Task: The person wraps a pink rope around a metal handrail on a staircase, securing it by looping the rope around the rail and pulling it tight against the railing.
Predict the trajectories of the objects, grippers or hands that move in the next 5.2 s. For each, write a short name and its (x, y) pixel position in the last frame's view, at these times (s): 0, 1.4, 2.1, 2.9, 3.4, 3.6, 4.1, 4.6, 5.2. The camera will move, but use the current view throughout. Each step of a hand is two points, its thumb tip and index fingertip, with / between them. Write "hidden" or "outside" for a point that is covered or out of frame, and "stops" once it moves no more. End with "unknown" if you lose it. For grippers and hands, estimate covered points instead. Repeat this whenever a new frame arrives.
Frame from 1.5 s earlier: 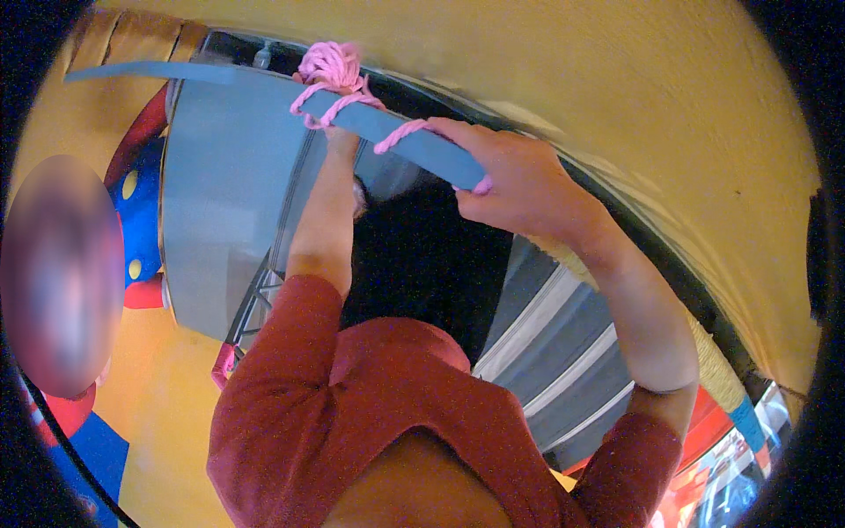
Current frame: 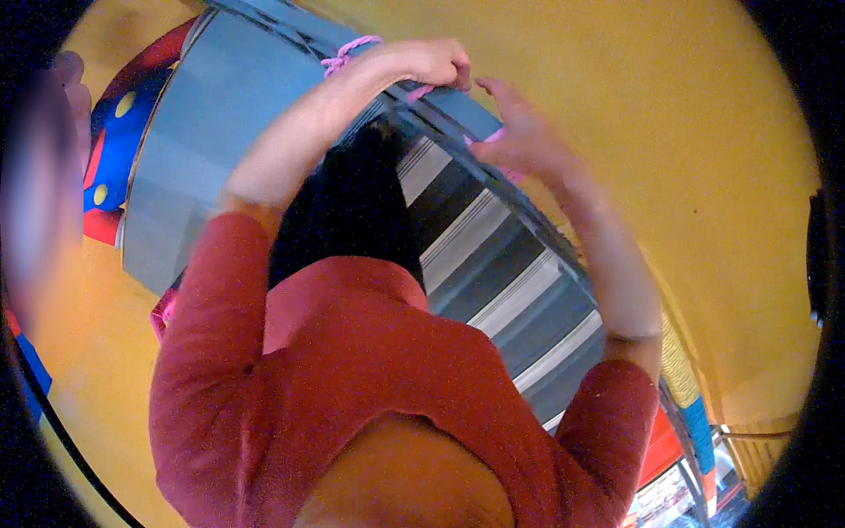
pink rope: (420, 92) (441, 82) (461, 121) (468, 104) (460, 104) (459, 104) (483, 99) (488, 102) (473, 78)
left hand: (455, 93)/(456, 94) (436, 85)/(434, 73) (449, 135)/(443, 128) (479, 158)/(476, 150) (482, 159)/(480, 150) (478, 161)/(477, 152) (492, 149)/(493, 154) (499, 126)/(516, 131) (507, 119)/(506, 121)
right hand: (476, 142)/(482, 80) (471, 155)/(471, 105) (473, 154)/(482, 99) (488, 148)/(487, 111) (480, 132)/(478, 116) (483, 118)/(479, 119) (523, 89)/(515, 102) (523, 82)/(524, 106) (488, 64)/(490, 75)

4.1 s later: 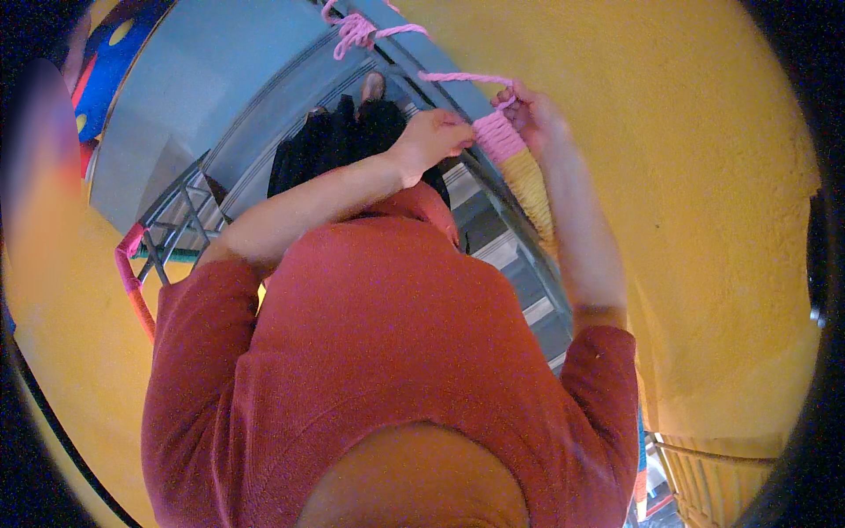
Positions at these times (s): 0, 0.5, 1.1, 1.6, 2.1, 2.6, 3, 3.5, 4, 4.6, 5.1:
pink rope: (475, 78) (480, 82) (470, 57) (422, 60) (454, 76) (444, 77) (447, 60) (448, 83) (477, 112) (484, 112) (471, 114)
left hand: (474, 125)/(473, 130) (485, 106)/(501, 113) (494, 101)/(492, 102) (477, 114)/(480, 119) (470, 116)/(480, 121) (467, 124)/(469, 118) (461, 129)/(468, 126) (469, 125)/(476, 133) (463, 125)/(459, 109) (471, 122)/(453, 127) (449, 123)/(433, 125)
right hand: (516, 76)/(506, 86) (518, 71)/(513, 92) (489, 47)/(487, 57) (435, 62)/(425, 79) (471, 69)/(470, 92) (461, 76)/(457, 96) (464, 51)/(462, 74) (470, 73)/(469, 96) (491, 95)/(492, 89) (486, 115)/(500, 113) (437, 154)/(433, 146)

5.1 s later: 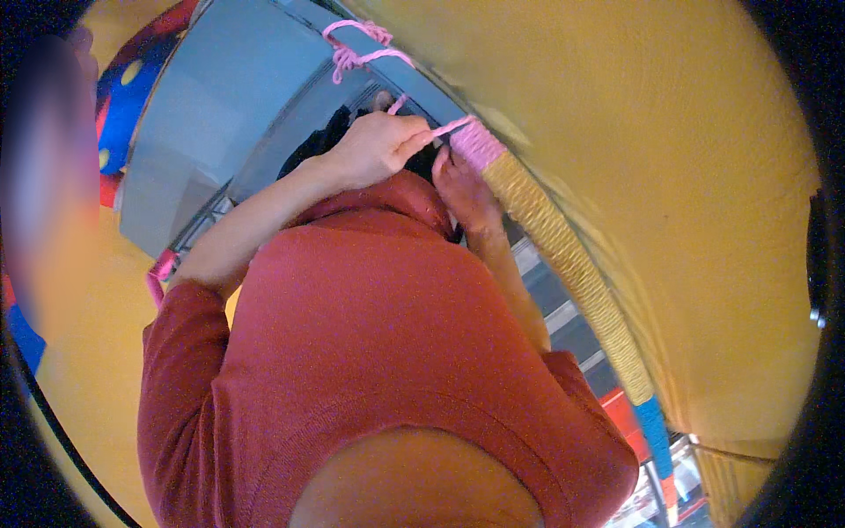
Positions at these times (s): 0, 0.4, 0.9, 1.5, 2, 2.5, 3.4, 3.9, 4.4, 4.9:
pink rope: (452, 127) (447, 123) (448, 124) (448, 124) (462, 114) (462, 120) (473, 131) (466, 131) (453, 117) (405, 105)
left hand: (429, 139)/(417, 143) (410, 136)/(404, 137) (417, 138)/(408, 145) (416, 132)/(405, 142) (445, 111)/(430, 124) (459, 73)/(442, 99) (481, 92)/(455, 111) (473, 85)/(457, 109) (428, 112)/(416, 131) (414, 135)/(416, 144)
right hand: (435, 170)/(432, 162) (461, 130)/(444, 128) (441, 132)/(436, 134) (471, 119)/(457, 123) (475, 108)/(461, 118) (453, 116)/(446, 122) (485, 143)/(465, 132) (475, 127)/(460, 116) (459, 155)/(441, 146) (415, 111)/(420, 132)

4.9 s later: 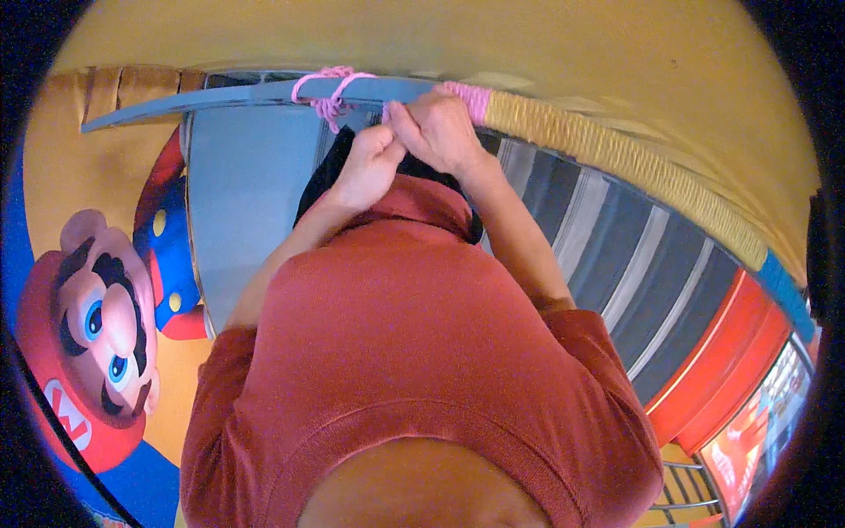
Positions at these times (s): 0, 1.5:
left hand: (410, 130)/(419, 137) (457, 129)/(450, 141)
right hand: (397, 111)/(416, 125) (451, 123)/(461, 95)

